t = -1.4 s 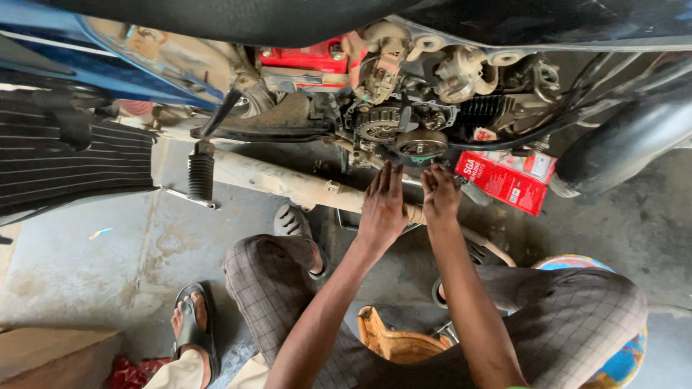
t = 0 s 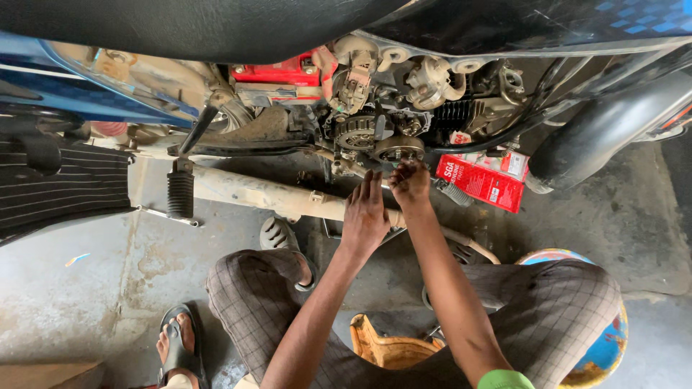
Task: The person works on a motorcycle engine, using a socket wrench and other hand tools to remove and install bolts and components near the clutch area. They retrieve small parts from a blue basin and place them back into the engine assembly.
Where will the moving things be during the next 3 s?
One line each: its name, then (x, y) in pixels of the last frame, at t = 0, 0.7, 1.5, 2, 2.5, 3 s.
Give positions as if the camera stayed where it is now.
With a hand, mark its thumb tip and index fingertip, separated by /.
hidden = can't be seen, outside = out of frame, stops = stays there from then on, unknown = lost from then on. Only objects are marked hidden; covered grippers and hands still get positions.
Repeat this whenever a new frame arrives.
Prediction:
left hand: (377, 208)/(376, 171) (374, 208)/(374, 170) (374, 209)/(376, 173) (387, 204)/(379, 174) (372, 203)/(369, 171) (358, 202)/(354, 172)
right hand: (412, 149)/(405, 155) (411, 150)/(407, 157) (409, 148)/(406, 156) (392, 154)/(391, 154) (380, 174)/(379, 175) (425, 267)/(417, 249)

